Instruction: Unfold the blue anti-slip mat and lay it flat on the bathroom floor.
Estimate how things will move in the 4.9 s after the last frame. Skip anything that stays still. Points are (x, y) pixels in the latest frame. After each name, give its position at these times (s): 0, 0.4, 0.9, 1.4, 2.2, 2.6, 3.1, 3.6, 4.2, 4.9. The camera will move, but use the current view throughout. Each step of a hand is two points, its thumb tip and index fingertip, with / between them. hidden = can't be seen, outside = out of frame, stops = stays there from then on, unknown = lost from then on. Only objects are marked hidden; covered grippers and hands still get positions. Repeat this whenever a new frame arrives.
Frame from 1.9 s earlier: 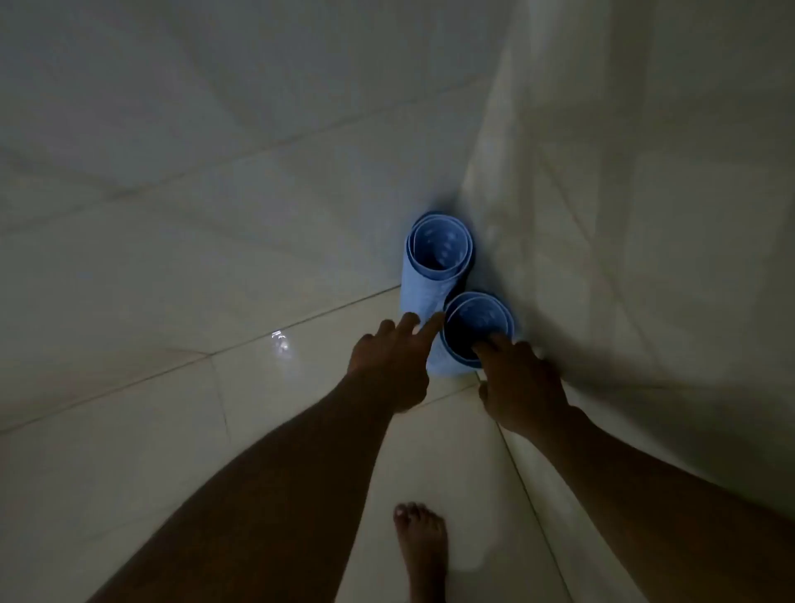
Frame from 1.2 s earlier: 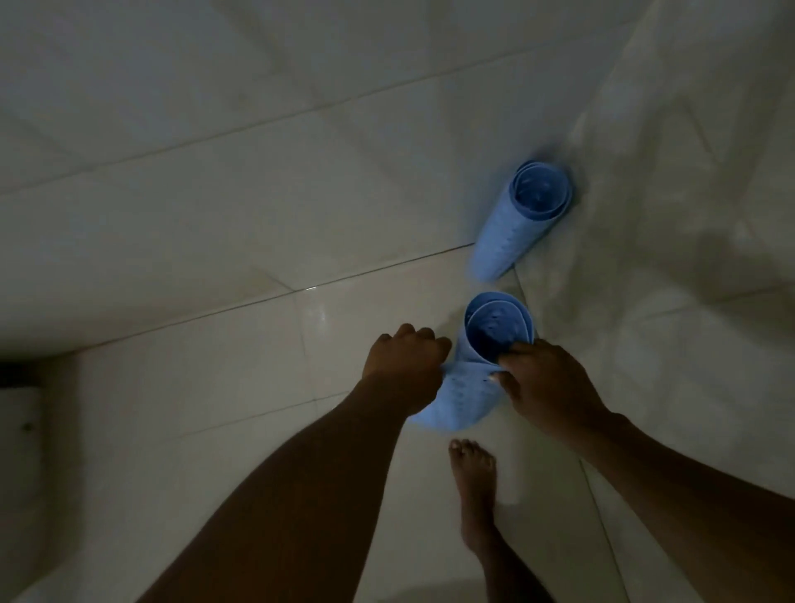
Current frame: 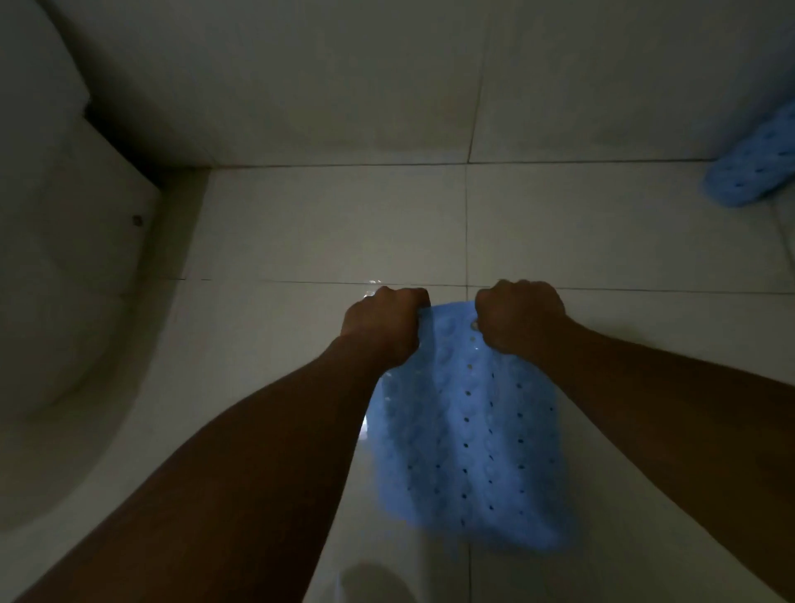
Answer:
blue anti-slip bath mat: (467, 425) (458, 411) (458, 402) (455, 390) (451, 377) (458, 379) (485, 381) (498, 374) (490, 374) (483, 372)
left hand: (412, 318)/(426, 302) (410, 317)/(407, 292) (435, 386)/(435, 352) (438, 383)/(415, 344) (425, 380)/(394, 334) (427, 377)/(404, 335) (497, 398)/(455, 349) (484, 388)/(448, 339) (470, 385)/(440, 333) (469, 383)/(441, 335)
right hand: (483, 317)/(488, 308) (448, 285)/(468, 268) (485, 320)/(530, 316) (480, 345)/(497, 344) (504, 313)/(496, 336) (518, 343)/(521, 342) (558, 350)/(567, 348) (578, 351)/(605, 337) (578, 362)/(579, 359) (610, 335)/(593, 360)

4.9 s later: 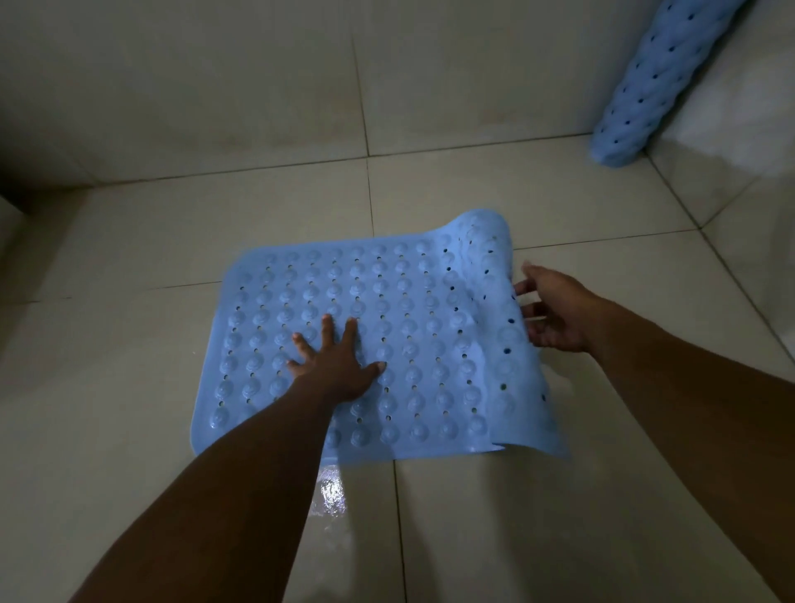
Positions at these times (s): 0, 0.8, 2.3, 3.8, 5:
blue anti-slip bath mat: (397, 343) (425, 335) (425, 335) (419, 327) (419, 327)
left hand: (387, 362)/(352, 316) (393, 358)/(365, 312) (356, 345)/(341, 316) (296, 280)/(260, 257) (293, 279)/(278, 256)
right hand: (516, 264)/(506, 298) (544, 270)/(589, 223) (422, 326)/(438, 294) (318, 280)/(332, 250) (385, 272)/(395, 243)

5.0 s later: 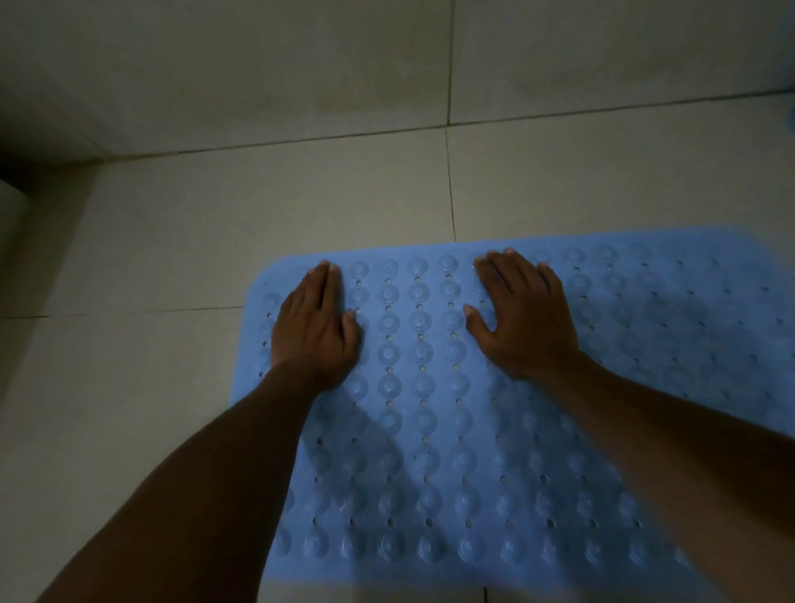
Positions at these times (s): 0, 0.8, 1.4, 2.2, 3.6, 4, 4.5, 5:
left hand: (347, 310)/(326, 270) (364, 299)/(332, 260) (641, 443)/(616, 378) (635, 448)/(594, 372) (304, 491)/(277, 425) (320, 424)/(306, 373) (329, 426)/(320, 381) (330, 427)/(326, 386)
right hand: (473, 307)/(487, 262) (474, 307)/(484, 255) (708, 425)/(728, 377) (706, 440)/(732, 378) (397, 470)/(414, 405) (357, 423)/(363, 378) (362, 423)/(368, 381) (362, 421)/(369, 385)

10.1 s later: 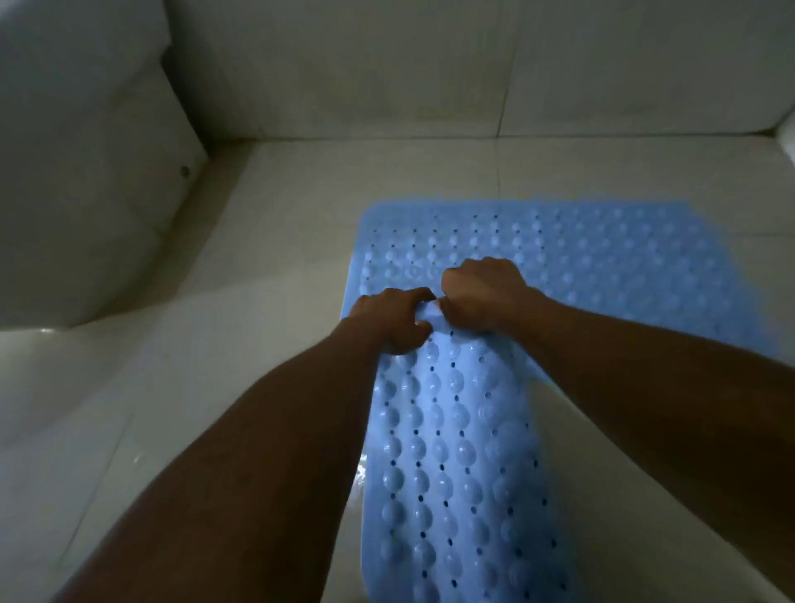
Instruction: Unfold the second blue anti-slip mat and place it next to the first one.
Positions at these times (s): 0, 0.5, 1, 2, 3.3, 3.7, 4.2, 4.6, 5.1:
blue anti-slip bath mat: (457, 460) (475, 471) (471, 496) (491, 578) (534, 561) (558, 559) (580, 557) (587, 548) (603, 550)
left hand: (429, 326)/(430, 300) (423, 376)/(416, 354) (417, 412)/(404, 371) (454, 475)/(421, 418) (522, 488)/(491, 421) (532, 477)/(490, 415) (645, 524)/(600, 444) stops
right hand: (445, 301)/(453, 287) (505, 328)/(523, 329) (491, 357)/(500, 365) (535, 450)/(548, 443) (629, 446)/(631, 450) (679, 460)/(702, 443) (726, 483)/(726, 487) (753, 501)/(789, 473) outside/(790, 495)

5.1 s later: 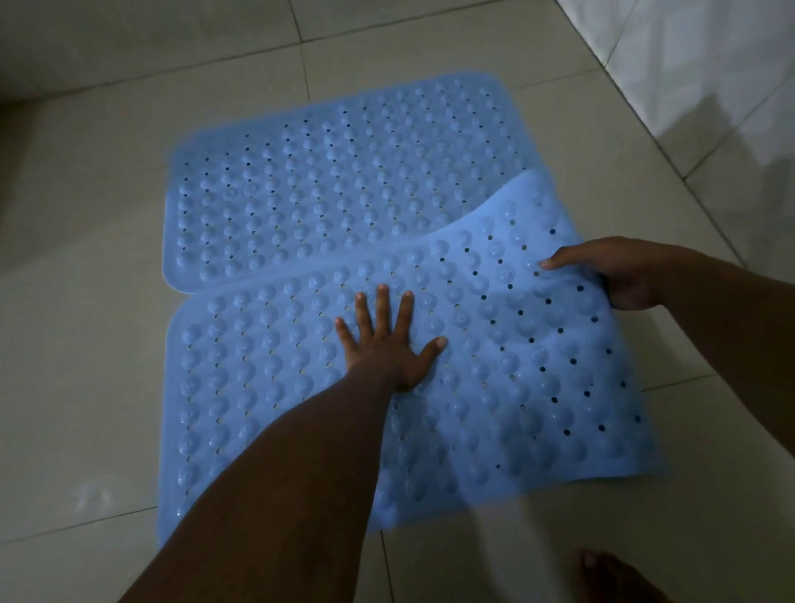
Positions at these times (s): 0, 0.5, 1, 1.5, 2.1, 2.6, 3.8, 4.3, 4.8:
left hand: (444, 337)/(406, 292) (444, 336)/(405, 291) (438, 338)/(396, 297) (439, 286)/(415, 248) (436, 295)/(409, 259) (435, 291)/(410, 262) (254, 336)/(227, 303) (265, 332)/(232, 301) (267, 339)/(238, 309)
right hand: (541, 275)/(537, 279) (539, 300)/(573, 267) (506, 293)/(528, 266) (500, 256)/(519, 229) (501, 261)/(523, 238) (500, 261)/(520, 240) (296, 321)/(309, 284) (291, 322)/(304, 286) (297, 326)/(301, 290)

